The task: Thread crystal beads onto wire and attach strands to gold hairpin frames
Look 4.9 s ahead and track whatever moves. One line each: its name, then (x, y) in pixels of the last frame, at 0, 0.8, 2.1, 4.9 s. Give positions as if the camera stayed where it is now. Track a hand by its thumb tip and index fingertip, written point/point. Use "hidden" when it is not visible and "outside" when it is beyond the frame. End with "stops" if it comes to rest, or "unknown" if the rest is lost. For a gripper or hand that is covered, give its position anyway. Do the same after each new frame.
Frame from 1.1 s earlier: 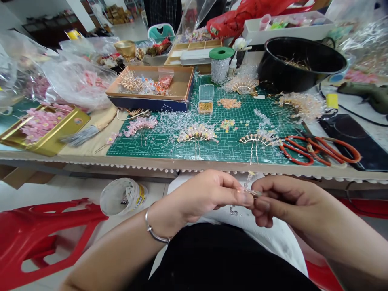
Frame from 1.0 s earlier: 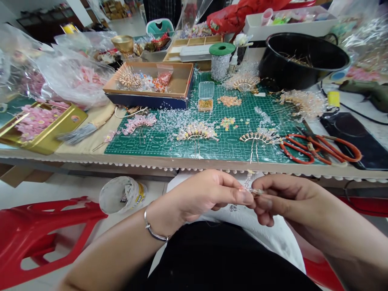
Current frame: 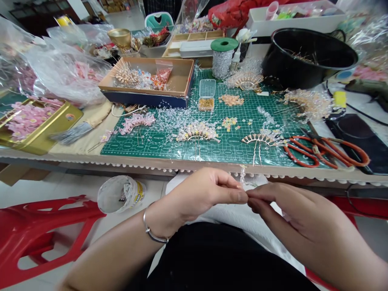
beaded wire ornament with crystal strands: (244, 186) (245, 187) (244, 188) (256, 225)
left hand: (264, 203)/(246, 203) (263, 207)/(242, 205) (263, 214)/(246, 208) (265, 222)/(249, 233)
right hand: (255, 201)/(247, 203) (257, 203)/(246, 198) (263, 207)/(262, 219) (255, 209)/(275, 227)

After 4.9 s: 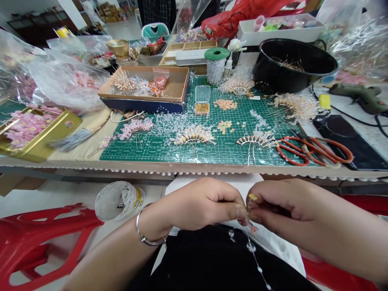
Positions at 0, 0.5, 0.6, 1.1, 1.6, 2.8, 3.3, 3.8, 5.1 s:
beaded wire ornament with crystal strands: (250, 220) (241, 202) (242, 197) (263, 179) (268, 184) (273, 205) (279, 205) (276, 204) (260, 197)
left hand: (256, 216)/(243, 227) (236, 188)/(230, 200) (232, 186)/(225, 197) (251, 193)/(258, 187) (251, 202)/(262, 201) (262, 202)/(243, 159) (245, 186)/(233, 168) (238, 223)/(251, 230) (256, 197)/(251, 198)
right hand: (249, 206)/(267, 221) (238, 199)/(253, 210) (239, 197)/(254, 208) (256, 178)/(259, 190) (278, 185)/(265, 195) (275, 207)/(271, 207) (284, 207)/(279, 208) (277, 200)/(279, 207) (260, 193)/(256, 201)

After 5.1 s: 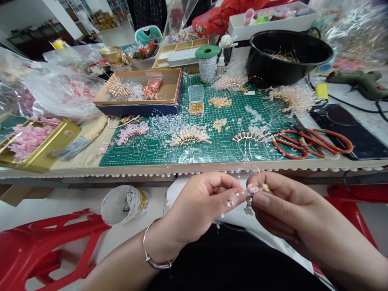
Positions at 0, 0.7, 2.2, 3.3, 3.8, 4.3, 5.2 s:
beaded wire ornament with crystal strands: (251, 196) (250, 193) hidden (255, 213) (256, 217) (257, 225) (262, 192)
left hand: (247, 195)/(242, 197) (253, 191)/(235, 197) (254, 190)/(247, 211) (252, 203)/(251, 213) (261, 212)/(249, 208) (267, 227)/(246, 210) (248, 211)/(255, 222)
right hand: (250, 191)/(248, 199) (253, 188)/(248, 194) (260, 210)/(261, 220) (267, 222)/(259, 222) (267, 222)/(262, 226) (265, 225)/(263, 230) (263, 197)/(265, 192)

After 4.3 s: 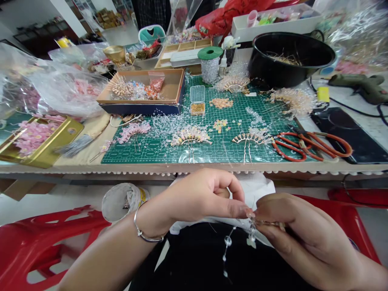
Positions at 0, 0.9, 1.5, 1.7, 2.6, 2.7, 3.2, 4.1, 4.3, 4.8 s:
beaded wire ornament with crystal strands: (252, 223) (258, 192) (248, 200) (249, 195) (236, 204) (236, 198) (245, 187) (241, 173) (237, 175) (229, 190)
left hand: (261, 225)/(242, 209) (244, 210)/(250, 221) (204, 180)/(208, 187) (181, 175)/(188, 168) (227, 196)/(227, 199) (227, 195)/(228, 196) (229, 189)/(217, 187) (203, 196)/(205, 203) (170, 184)/(176, 172) (216, 199)/(222, 194)
right hand: (260, 223)/(257, 228) (260, 197)/(261, 193) (251, 199)/(251, 205) (252, 192)/(250, 196) (238, 197)/(241, 209) (239, 195)/(239, 204) (245, 182)/(240, 191) (243, 171)/(241, 180) (238, 176)/(237, 184) (229, 188)/(227, 197)

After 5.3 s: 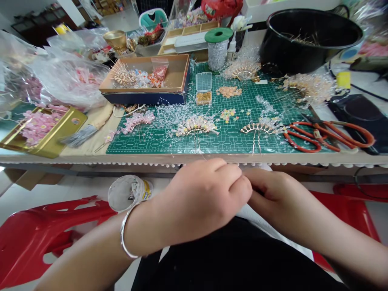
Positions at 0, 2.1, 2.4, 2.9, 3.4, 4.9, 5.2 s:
beaded wire ornament with crystal strands: hidden (255, 207) (257, 206) (262, 199) (248, 210) (245, 181) (253, 184)
left hand: (231, 187)/(229, 197) (252, 211)/(240, 208) (259, 226)/(254, 222) (213, 168)/(226, 151) (239, 175)/(270, 158) (236, 182)/(237, 188) (240, 190)/(235, 203)

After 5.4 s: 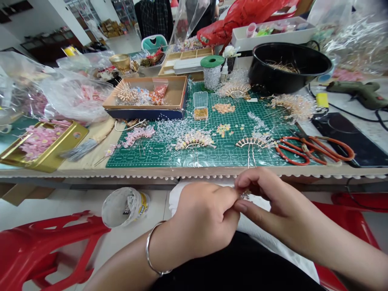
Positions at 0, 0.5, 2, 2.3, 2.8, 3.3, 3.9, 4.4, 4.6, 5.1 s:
beaded wire ornament with crystal strands: (244, 196) (243, 200) (279, 214) (289, 218) (287, 217) (295, 229) (293, 229) (292, 234) (284, 231) (281, 217)
left hand: (232, 206)/(229, 218) (231, 204)/(234, 212) (273, 172)/(275, 178) (272, 168)/(274, 175) (263, 167)/(261, 174) (262, 170)/(263, 177) (257, 185)/(269, 189) (241, 176)/(243, 181) (252, 172)/(253, 176) (268, 192)/(265, 192)
right hand: (235, 203)/(235, 191) (253, 202)/(259, 201) (274, 186)/(269, 198) (277, 179)/(276, 195) (275, 178)/(279, 196) (274, 191)/(275, 205) (271, 184)/(275, 198) (269, 194)/(269, 207) (252, 203)/(257, 202) (261, 191)/(264, 205)

